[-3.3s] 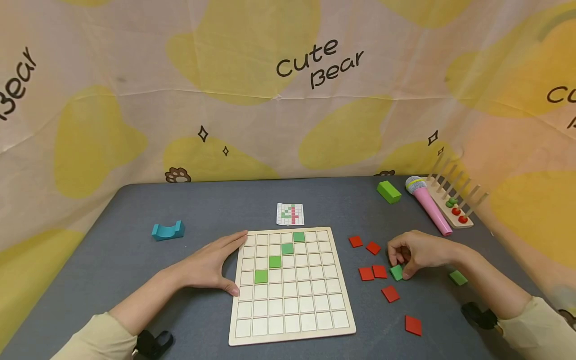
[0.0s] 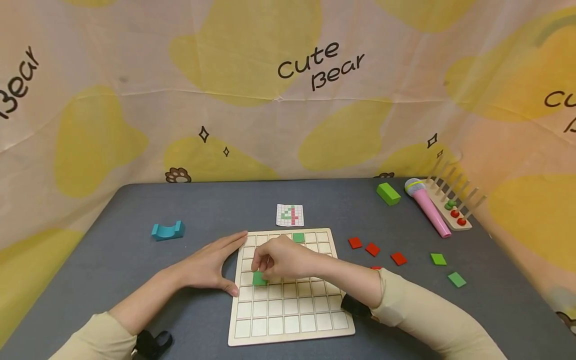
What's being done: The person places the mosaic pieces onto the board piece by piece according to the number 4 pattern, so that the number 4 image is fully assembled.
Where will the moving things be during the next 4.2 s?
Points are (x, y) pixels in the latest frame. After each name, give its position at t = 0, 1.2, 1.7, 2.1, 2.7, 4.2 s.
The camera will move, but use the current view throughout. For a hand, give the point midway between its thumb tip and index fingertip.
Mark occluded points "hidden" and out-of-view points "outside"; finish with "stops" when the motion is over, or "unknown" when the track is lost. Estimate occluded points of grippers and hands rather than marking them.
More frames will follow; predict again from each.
green square mosaic tile: (259, 279) (260, 293) stops
right hand: (257, 277) (261, 290) (260, 272) (285, 243) (349, 211) (437, 260)

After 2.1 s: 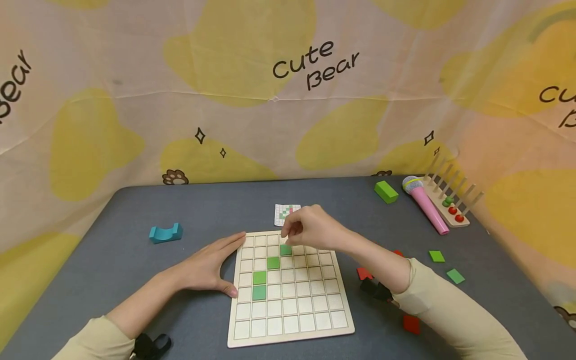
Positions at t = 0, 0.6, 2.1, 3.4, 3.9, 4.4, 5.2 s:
lime green square mosaic tile: (436, 256) hidden (436, 255) (410, 243) (378, 234) (347, 237) (311, 248)
right hand: (283, 243) (346, 210) (435, 257) (408, 245) (375, 236) (345, 237) (306, 246)

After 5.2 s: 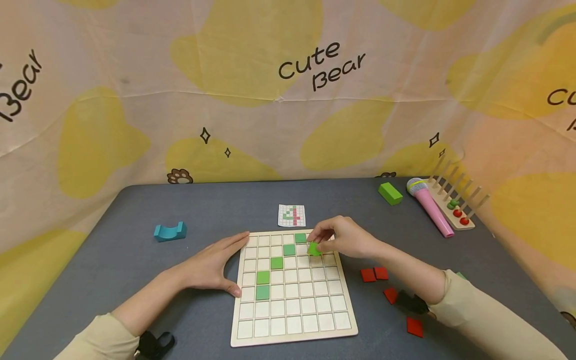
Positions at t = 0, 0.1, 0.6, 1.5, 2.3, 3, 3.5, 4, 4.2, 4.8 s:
lime green square mosaic tile: (315, 249) (309, 251) (284, 260) (265, 273) (278, 291) stops
right hand: (310, 247) (305, 249) (280, 257) (262, 269) (274, 287) (275, 287) (289, 262) (348, 238) (377, 236) (438, 254)

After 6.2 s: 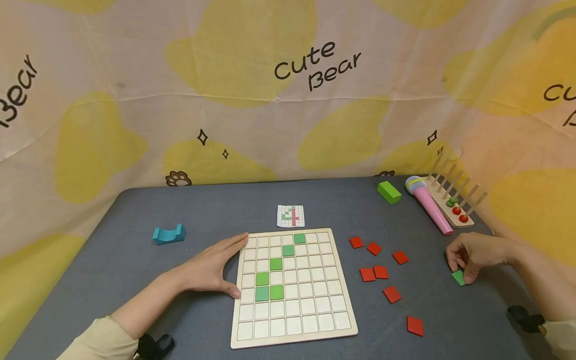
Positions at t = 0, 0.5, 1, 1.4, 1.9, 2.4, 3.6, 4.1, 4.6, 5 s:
green square mosaic tile: (458, 277) (456, 276) (426, 257) (395, 248) (360, 251) (331, 259) (292, 282) (290, 287) (290, 291) (291, 292)
right hand: (460, 277) (455, 271) (423, 256) (392, 248) (355, 252) (326, 259) (289, 279) (287, 285) stops

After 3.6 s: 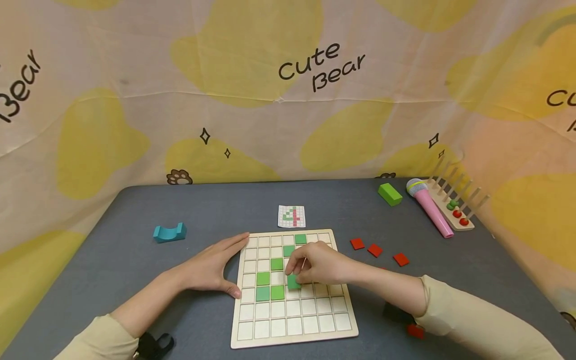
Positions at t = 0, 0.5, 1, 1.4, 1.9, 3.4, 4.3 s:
right hand: (291, 279) (289, 285) (290, 289) (289, 289) (309, 252) (353, 242) (353, 246)

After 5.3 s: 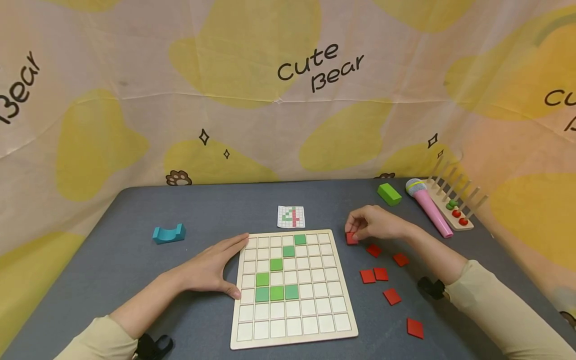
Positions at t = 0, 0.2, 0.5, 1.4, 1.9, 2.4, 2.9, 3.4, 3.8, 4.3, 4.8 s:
red square mosaic tile: (352, 238) (345, 239) (335, 241) (308, 248) (301, 249) stops
right hand: (347, 238) (341, 238) (331, 240) (304, 245) (298, 247) (297, 248) (300, 249) (319, 238) (343, 230) (363, 237) (371, 247)

